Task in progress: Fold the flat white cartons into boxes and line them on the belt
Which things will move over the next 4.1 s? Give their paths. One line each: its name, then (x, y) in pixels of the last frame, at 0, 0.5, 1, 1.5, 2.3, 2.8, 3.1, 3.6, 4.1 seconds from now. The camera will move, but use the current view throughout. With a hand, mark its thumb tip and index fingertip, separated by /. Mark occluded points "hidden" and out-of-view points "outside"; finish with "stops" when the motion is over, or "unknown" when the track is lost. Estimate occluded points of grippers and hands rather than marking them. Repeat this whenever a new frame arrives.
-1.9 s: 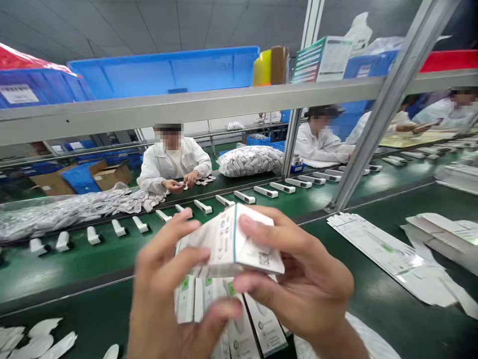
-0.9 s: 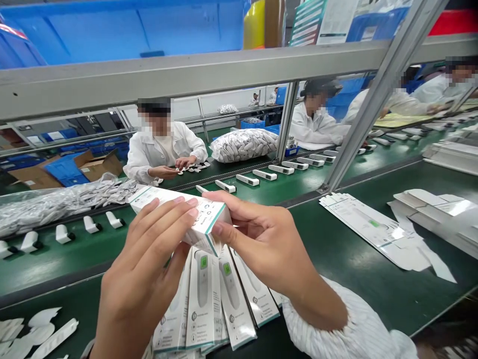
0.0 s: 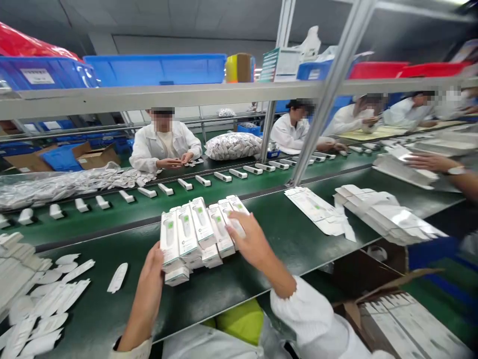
white printed carton: (314, 208) (320, 207) (312, 210) (310, 188) (236, 296) (240, 298) (215, 303) (207, 304) (224, 315)
left hand: (166, 240)/(172, 234) (146, 243)/(170, 229) unknown
right hand: (220, 229)/(225, 221) (312, 207)/(316, 202) (312, 210)/(318, 204) (297, 209)/(293, 200) (219, 317)/(226, 286) (236, 283)/(228, 249) (241, 280)/(235, 270) (229, 284)/(230, 283) (237, 347)/(223, 298)

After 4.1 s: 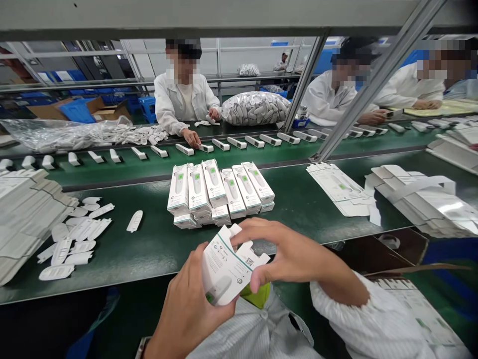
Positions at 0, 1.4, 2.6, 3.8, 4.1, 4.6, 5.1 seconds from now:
white printed carton: (228, 267) (233, 248) (237, 253) (209, 252) (210, 251) (216, 253) (250, 173)
left hand: (228, 289)/(210, 247) (218, 267)/(224, 261) (244, 282)/(229, 247) (210, 262)/(216, 239) (209, 256)/(218, 235) (211, 261)/(221, 240) (147, 194)/(164, 190)
right hand: (241, 295)/(228, 253) (226, 234)/(220, 227) (235, 248)/(230, 228) (222, 252)/(210, 220) (216, 249)/(207, 224) (235, 270)/(214, 225) (248, 197)/(264, 192)

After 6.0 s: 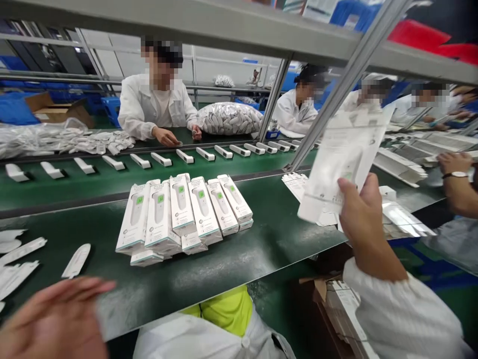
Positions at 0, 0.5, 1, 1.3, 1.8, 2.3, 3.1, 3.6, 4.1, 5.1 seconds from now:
white printed carton: (275, 259) (230, 327) (217, 306) (211, 305) (201, 320) (221, 314) (196, 344) (190, 299) (173, 299) (229, 204)

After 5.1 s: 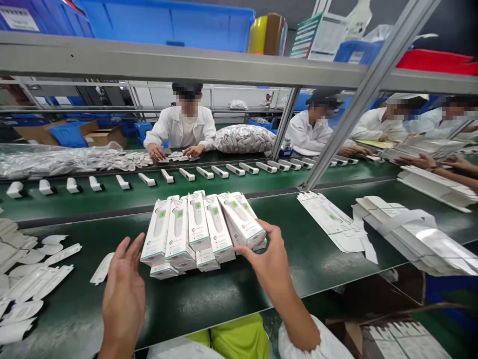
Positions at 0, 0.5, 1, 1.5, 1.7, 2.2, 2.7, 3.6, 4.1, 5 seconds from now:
white printed carton: (330, 220) (325, 217) (257, 229) (237, 358) (240, 342) (241, 312) (213, 343) outside outside (216, 343)
left hand: (121, 251)/(128, 236) (107, 290)/(114, 271) (168, 339)/(166, 279) outside/(215, 307) outside/(220, 308) (224, 339)/(222, 343) (194, 323)/(204, 289) outside/(229, 346) (204, 327)/(181, 301) (201, 345)/(217, 316)
right hand: (235, 244)/(255, 226) (333, 211)/(342, 209) (278, 274)/(279, 272) outside/(215, 278) outside/(227, 266) (220, 299)/(227, 296) (217, 324)/(206, 283) (248, 358)/(204, 317) outside/(196, 301) (217, 326)/(203, 310)

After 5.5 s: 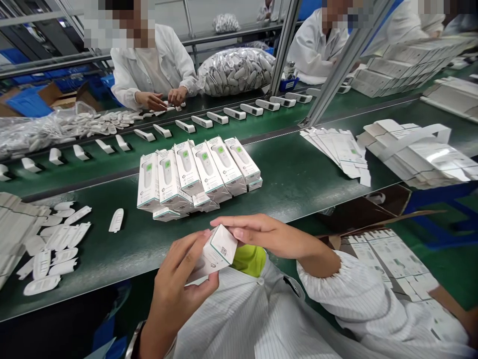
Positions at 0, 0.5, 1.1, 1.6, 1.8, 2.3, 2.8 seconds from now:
white printed carton: (187, 168) (187, 168) (190, 170) (190, 136) (185, 126) (179, 121) hidden
white printed carton: (208, 169) (208, 169) (211, 171) (206, 135) (200, 124) (191, 120) hidden
white printed carton: (226, 164) (226, 164) (228, 163) (221, 130) (213, 119) (203, 116) hidden
white printed carton: (211, 254) (287, 126) (245, 157) (235, 127) (227, 117) (215, 114) hidden
stack of folded white boxes: (198, 182) (198, 182) (205, 187) (203, 153) (199, 143) (194, 141) (129, 148)
left hand: (208, 259)/(215, 236) (94, 225)/(103, 207) (145, 194)/(162, 187) (150, 148)/(158, 147) (151, 130)/(157, 130) (152, 125)/(155, 126) (155, 147)/(148, 147)
right hand: (227, 236)/(206, 227) (292, 156)/(320, 149) (252, 152)/(238, 152) (236, 130)/(232, 130) (228, 119)/(224, 120) unknown

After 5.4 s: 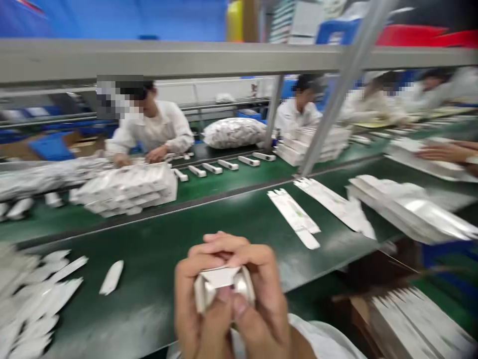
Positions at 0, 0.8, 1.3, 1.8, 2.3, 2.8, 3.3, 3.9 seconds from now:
white printed carton: (223, 291) (207, 281) (185, 298) (177, 278) (151, 284) (151, 274) (160, 250) (172, 230)
white printed carton: (294, 216) (294, 216) (294, 216) (294, 216) (294, 216) (294, 216) (294, 216) (278, 210)

